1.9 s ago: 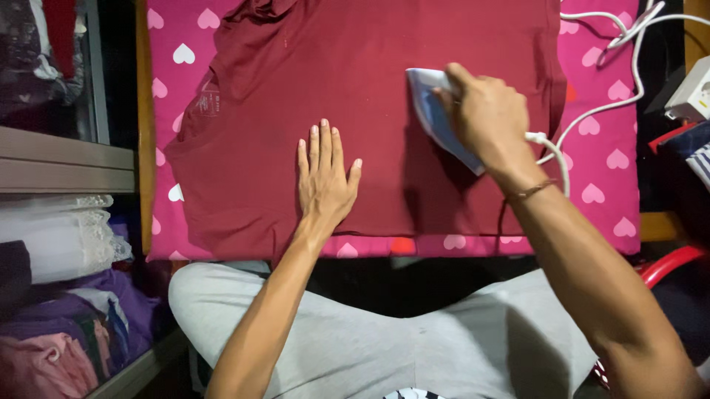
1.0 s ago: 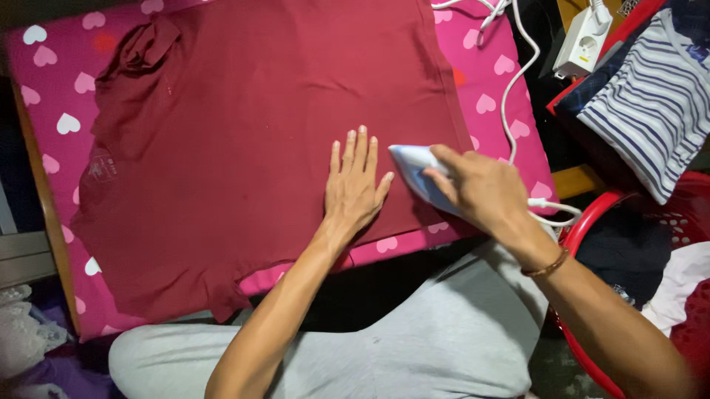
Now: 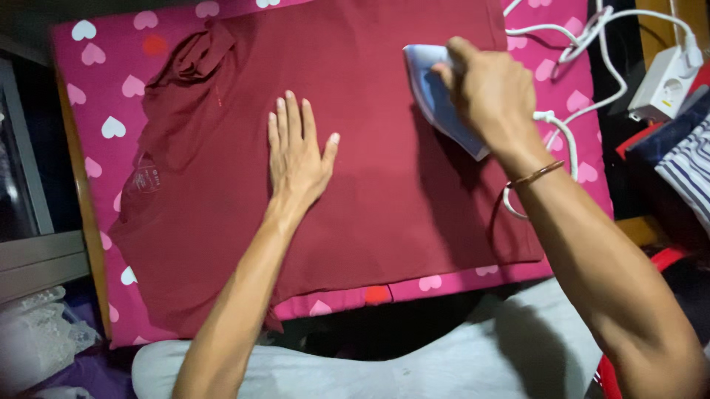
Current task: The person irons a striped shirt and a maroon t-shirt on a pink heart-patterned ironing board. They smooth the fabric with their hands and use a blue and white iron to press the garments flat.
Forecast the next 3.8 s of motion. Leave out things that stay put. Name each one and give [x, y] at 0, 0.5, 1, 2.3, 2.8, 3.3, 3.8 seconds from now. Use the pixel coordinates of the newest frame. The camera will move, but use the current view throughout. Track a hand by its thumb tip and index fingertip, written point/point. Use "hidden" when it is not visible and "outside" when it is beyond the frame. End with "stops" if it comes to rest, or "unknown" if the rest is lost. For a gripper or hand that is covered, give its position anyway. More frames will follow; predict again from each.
blue and white iron: [446, 100] [333, 96] [304, 106] [374, 55] [437, 71] [462, 56] [437, 47]
left hand: [335, 136]/[303, 101] [276, 104]/[238, 68] [268, 101]/[234, 69] [323, 86]/[289, 43] [350, 87]/[311, 45] [380, 76]/[345, 27] [377, 81]/[347, 37]
right hand: [427, 73]/[443, 55] [319, 83]/[326, 54] [286, 93]/[292, 59] [361, 34]/outside [426, 43]/[447, 22] [451, 27]/[470, 5] [419, 13]/[439, 4]

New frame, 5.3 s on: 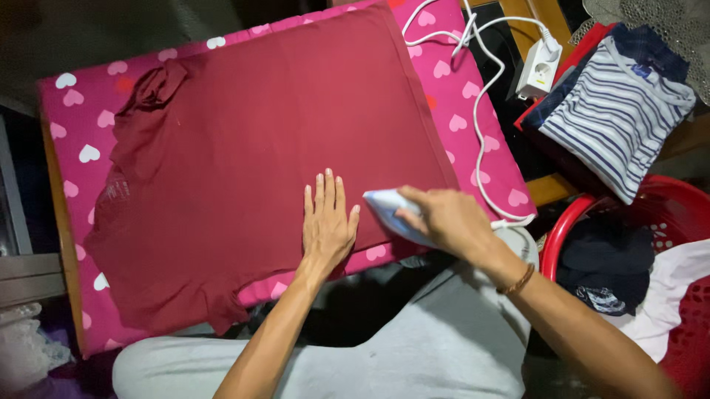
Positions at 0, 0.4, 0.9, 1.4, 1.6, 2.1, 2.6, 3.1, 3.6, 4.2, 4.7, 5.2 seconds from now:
blue and white iron: [407, 217] [411, 210] [378, 215] [398, 218] [430, 193] [409, 180] [411, 116] [398, 49] [374, 39] [315, 116] [227, 111] [176, 99]
left hand: [358, 208]/[335, 178] [326, 223]/[308, 193] [305, 228]/[285, 201] [347, 210]/[333, 181] [354, 210]/[336, 179] [361, 174]/[342, 144] [351, 126]/[332, 97] [334, 97]/[311, 68] [323, 93]/[299, 61] [272, 124]/[245, 94] [145, 135]/[120, 129] [79, 90]/[56, 84]
right hand: [401, 213]/[403, 191] [396, 202]/[402, 178] [374, 210]/[379, 190] [394, 209]/[400, 188] [420, 178]/[434, 167] [403, 171]/[411, 153] [399, 98]/[411, 83] [380, 24]/[392, 15] [360, 16]/[377, 8] [305, 110]/[307, 86] [202, 104]/[204, 78] [150, 87]/[155, 63]

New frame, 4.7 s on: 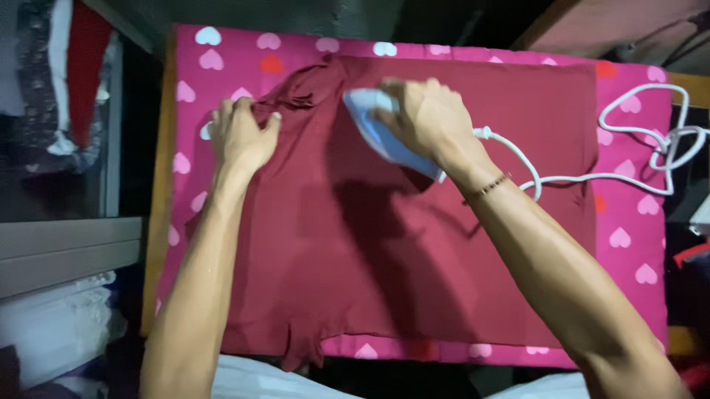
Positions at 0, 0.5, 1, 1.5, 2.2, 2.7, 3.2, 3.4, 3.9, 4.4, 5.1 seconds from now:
blue and white iron: [390, 131] [336, 96] [315, 105] [281, 127] [244, 136] [274, 116] [247, 111] [244, 135] [240, 144] [250, 97] [229, 87]
maroon t-shirt: [399, 205] [391, 189] [379, 191] [387, 189] [368, 195] [369, 193] [356, 188] [356, 184] [358, 187] [362, 180] [344, 179]
left hand: [277, 117]/[253, 101] [222, 43]/[202, 30] [210, 99]/[193, 79] [214, 115]/[197, 100] [210, 121]/[205, 113] [206, 124]/[203, 115] [191, 123]/[188, 114] [192, 127]/[187, 116] [193, 124]/[187, 116] [197, 123]/[191, 116] [181, 120]/[176, 115]
right hand: [370, 117]/[379, 86] [317, 77]/[329, 50] [299, 86]/[309, 60] [261, 114]/[267, 87] [225, 126]/[233, 97] [250, 95]/[260, 68] [220, 92]/[232, 74] [217, 118]/[230, 98] [209, 129]/[222, 111] [224, 77]/[236, 52] [198, 69]/[207, 45]

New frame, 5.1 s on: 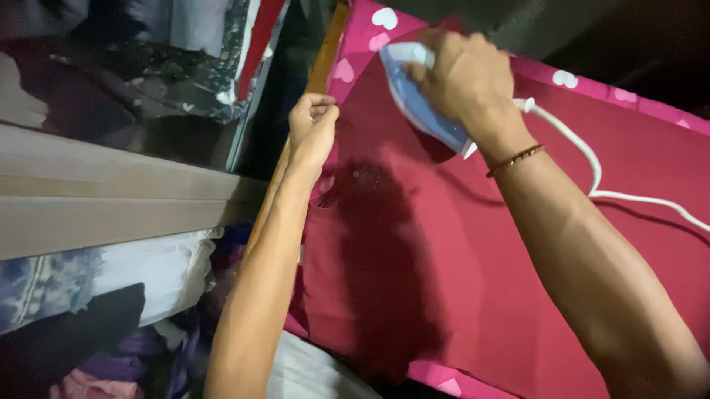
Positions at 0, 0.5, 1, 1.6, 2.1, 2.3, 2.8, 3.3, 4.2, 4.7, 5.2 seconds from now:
blue and white iron: [425, 98] [582, 169] [569, 159] [508, 152] [441, 123] [440, 116] [608, 180] [562, 187] outside outside outside
maroon t-shirt: [494, 227] [517, 246] stops
left hand: [337, 105]/[332, 98] [475, 157]/[457, 106] [488, 160]/[468, 108] [430, 146]/[406, 100] [401, 140]/[390, 105] [399, 138]/[386, 105] [504, 190]/[492, 139] [491, 169]/[479, 122] [589, 241]/[586, 186] [664, 242]/[667, 184] [671, 207]/[675, 148]
right hand: [405, 71]/[420, 45] [576, 141]/[603, 116] [565, 131]/[592, 106] [500, 125]/[520, 96] [428, 96]/[448, 74] [422, 88]/[444, 71] [604, 151]/[637, 127] [559, 165]/[587, 134] outside outside outside

